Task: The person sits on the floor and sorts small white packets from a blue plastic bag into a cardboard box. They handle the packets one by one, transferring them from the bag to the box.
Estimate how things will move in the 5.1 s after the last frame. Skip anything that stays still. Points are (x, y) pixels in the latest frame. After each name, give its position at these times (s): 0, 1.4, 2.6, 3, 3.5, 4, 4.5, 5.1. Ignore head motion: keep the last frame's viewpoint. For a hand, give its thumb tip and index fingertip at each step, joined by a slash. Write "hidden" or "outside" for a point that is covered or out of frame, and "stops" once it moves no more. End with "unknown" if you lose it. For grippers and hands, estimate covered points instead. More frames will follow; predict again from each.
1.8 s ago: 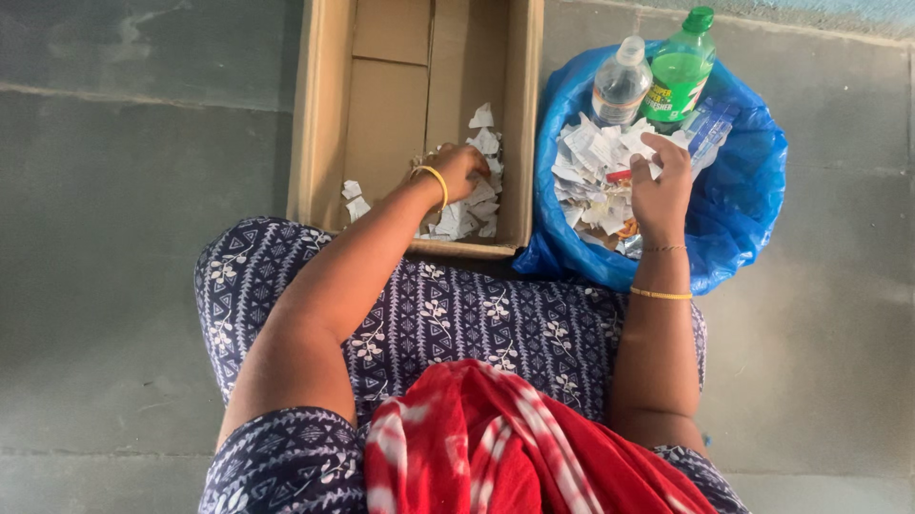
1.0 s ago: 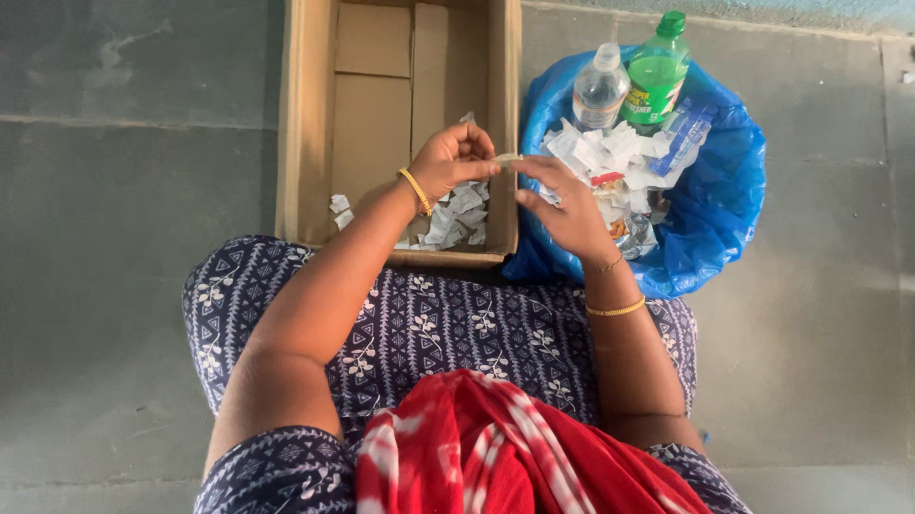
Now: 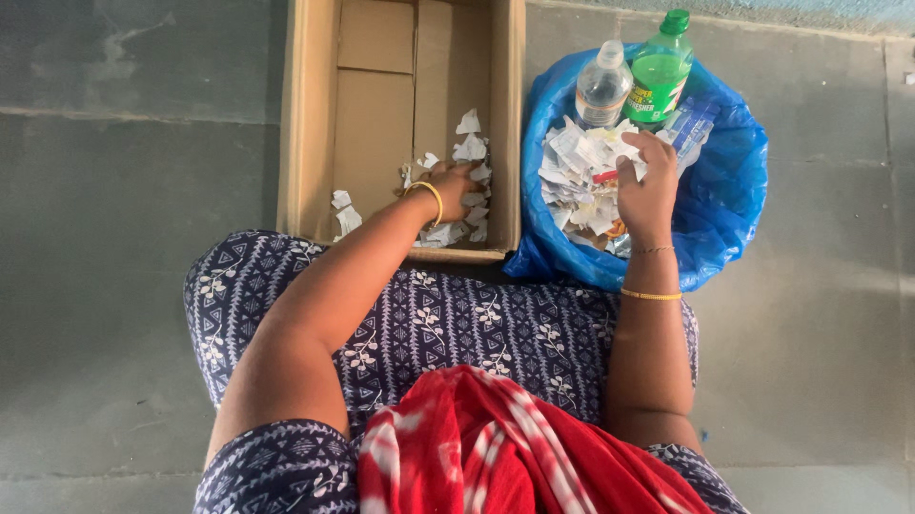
left hand: (464, 213)/(485, 191) (439, 199)/(429, 176) (457, 145)/(451, 116) (448, 159)/(449, 139) (441, 204)/(440, 180) (476, 170)/(471, 154) (498, 174)/(503, 167) (471, 169)/(483, 138)
right hand: (620, 162)/(627, 138) (632, 160)/(640, 132) (651, 153)/(658, 129) (655, 161)/(665, 135) (644, 161)/(651, 134) (611, 164)/(612, 144) (512, 204)/(501, 184) (588, 165)/(594, 133)

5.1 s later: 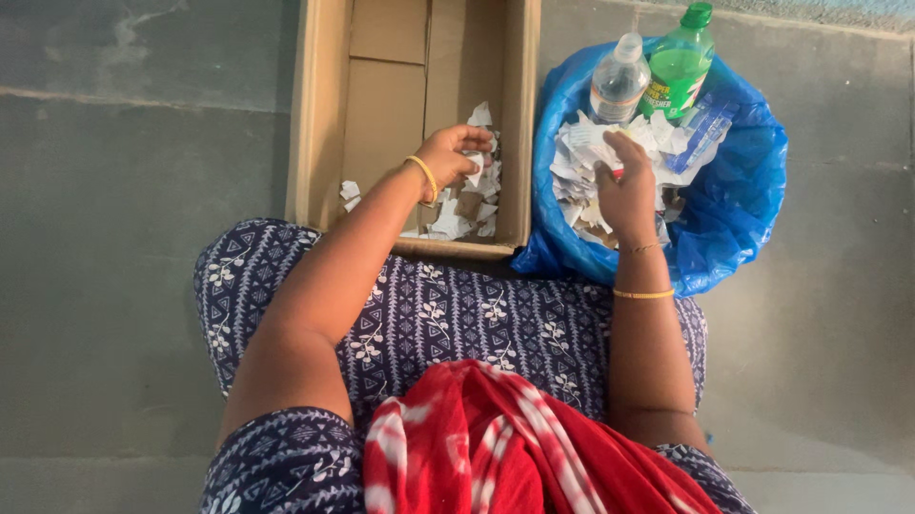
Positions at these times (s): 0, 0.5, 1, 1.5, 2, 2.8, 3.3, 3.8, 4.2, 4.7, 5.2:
crumpled white paper scrap: (475, 167) (493, 169) (494, 179) hidden hidden hidden hidden hidden hidden hidden hidden
brown paper scrap: hidden hidden hidden hidden hidden (576, 130) (578, 103) stops
white paper scrap: hidden hidden hidden hidden hidden hidden hidden hidden (485, 156) (518, 170) hidden
left hand: (479, 166)/(492, 136) (494, 188)/(514, 119) (487, 188)/(511, 134) (481, 194)/(490, 170) (458, 212)/(472, 203) (482, 143)/(479, 122) (450, 161)/(440, 130) (435, 172)/(433, 158) (484, 154)/(486, 144) (509, 165)/(512, 160) (464, 141)/(461, 129)
right hand: (597, 164)/(605, 132) (528, 193)/(504, 177) (549, 182)/(529, 164) (589, 165)/(592, 134) (593, 167)/(592, 140) (580, 170)/(584, 144) (703, 346)/(782, 318) (684, 354)/(758, 351) (573, 187)/(564, 157) (519, 217)/(516, 174) (598, 181)/(614, 146)

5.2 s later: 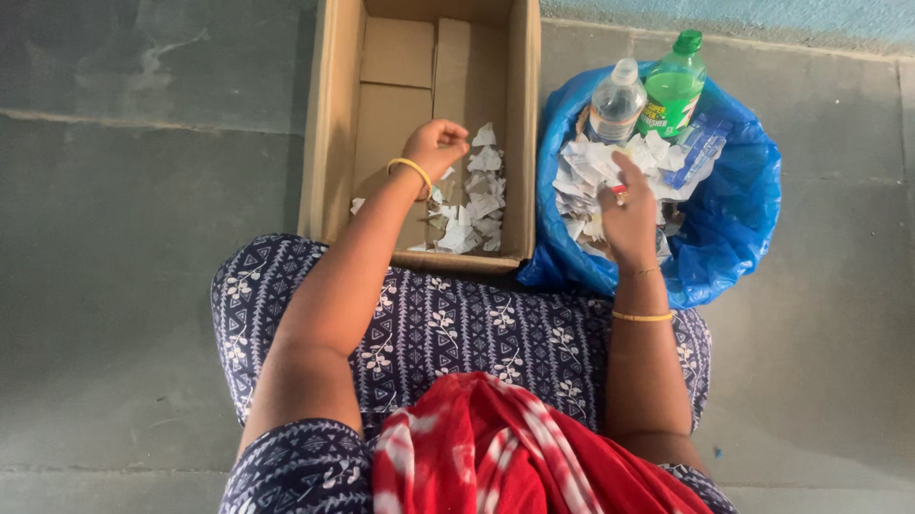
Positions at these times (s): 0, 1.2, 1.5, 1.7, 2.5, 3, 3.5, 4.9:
left hand: (467, 148)/(464, 136) (472, 167)/(475, 157) (494, 161)/(494, 145) (502, 165)/(504, 146) (505, 161)/(509, 145) (457, 171)/(461, 162) (438, 201)/(439, 192) (513, 161)/(516, 152)
right hand: (600, 187)/(615, 152) (583, 183)/(583, 153) (543, 196)/(524, 174) (526, 200)/(513, 178) (531, 203)/(522, 171) (618, 172)/(625, 143) (602, 171)/(606, 145) (537, 197)/(524, 172)

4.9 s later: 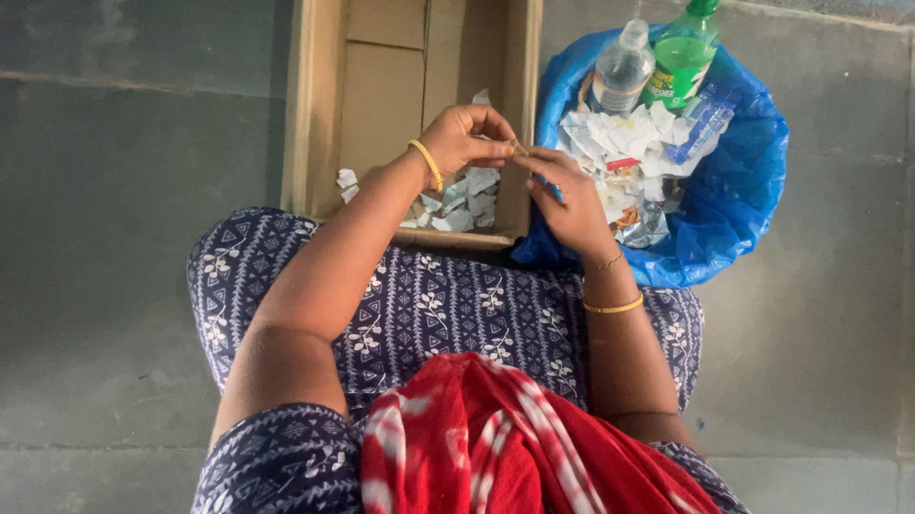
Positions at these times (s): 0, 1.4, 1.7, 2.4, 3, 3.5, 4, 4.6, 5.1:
pale blue paper scrap: hidden hidden hidden (499, 164) (599, 138) (645, 127) (645, 127) hidden hidden
small white paper scrap: hidden hidden hidden hidden (473, 139) (511, 153) hidden hidden hidden
left hand: (506, 147)/(510, 139) (440, 206)/(454, 180) (463, 178)/(454, 174) (486, 167)/(485, 154) (480, 153)/(473, 145) (503, 164)/(509, 141) (485, 178)/(489, 157) (473, 187)/(467, 177) (491, 153)/(496, 146)
right hand: (531, 185)/(518, 159) (616, 162)/(619, 135) (612, 163)/(615, 138) (533, 185)/(519, 171) (612, 162)/(609, 145) (563, 177)/(558, 152) (581, 167)/(580, 144) (625, 155)/(638, 128) (504, 206)/(513, 172)

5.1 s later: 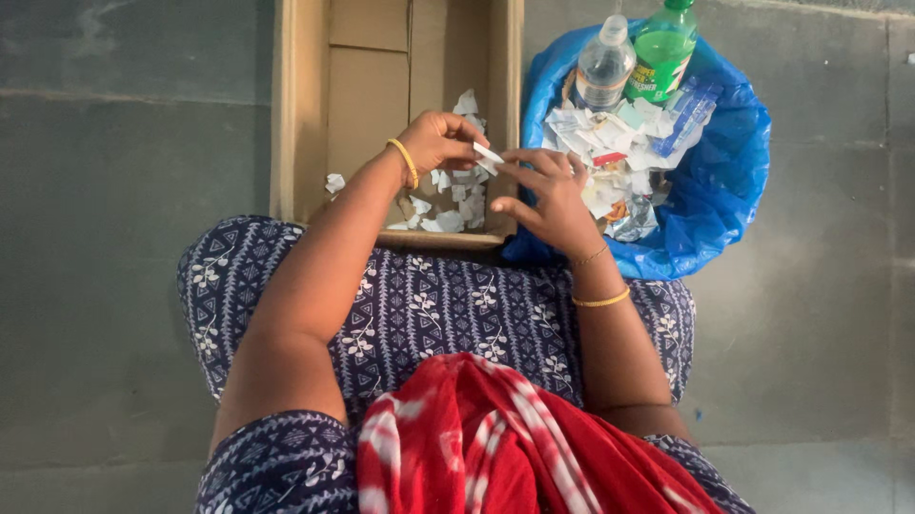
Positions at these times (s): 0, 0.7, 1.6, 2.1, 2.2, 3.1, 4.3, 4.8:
white paper scrap: (488, 154) (537, 139) hidden hidden hidden hidden hidden hidden
left hand: (477, 152)/(482, 145) (478, 145)/(484, 139) (438, 193)/(458, 185) (442, 191)/(456, 179) (449, 193)/(459, 179) (448, 221)/(460, 192) (485, 159)/(491, 148) (468, 157)/(473, 136)
right hand: (491, 206)/(499, 171) (564, 158)/(556, 145) (627, 143)/(639, 123) (609, 143)/(620, 122) (606, 143)/(617, 123) (596, 145)/(602, 127) (489, 190)/(489, 167) (627, 142)/(641, 122)

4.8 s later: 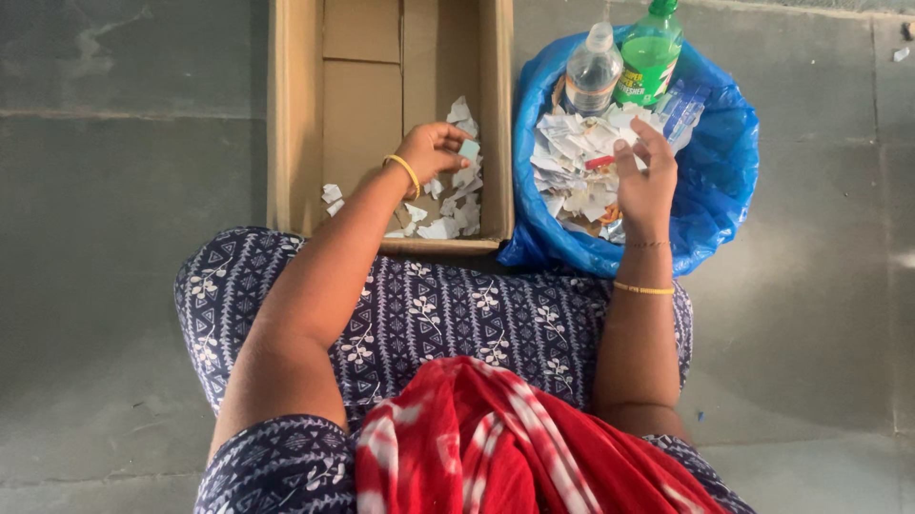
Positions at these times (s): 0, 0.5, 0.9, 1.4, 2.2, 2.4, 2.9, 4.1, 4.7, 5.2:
pale blue paper scrap: (469, 148) (485, 163) (589, 126) hidden hidden hidden hidden hidden hidden hidden
white paper scrap: hidden hidden hidden hidden (475, 162) (489, 174) (658, 117) hidden hidden hidden
large white paper scrap: hidden hidden hidden hidden hidden hidden hidden hidden (483, 158) (604, 139)
left hand: (464, 164)/(468, 143) (475, 166)/(481, 147) (460, 192)/(459, 175) (433, 218)/(427, 181) (470, 166)/(470, 132) (483, 180)/(492, 128) (467, 166)/(475, 159) (450, 226)/(465, 189) (464, 162)/(461, 140) (452, 171)/(453, 147)
right hand: (620, 146)/(633, 126) (522, 175)/(523, 158) (601, 143)/(602, 137) (666, 151)/(686, 132) (556, 164)/(551, 147) (519, 186)/(507, 166) (646, 153)/(664, 128) (610, 153)/(623, 129) (553, 165)/(555, 148) (616, 160)/(617, 148)

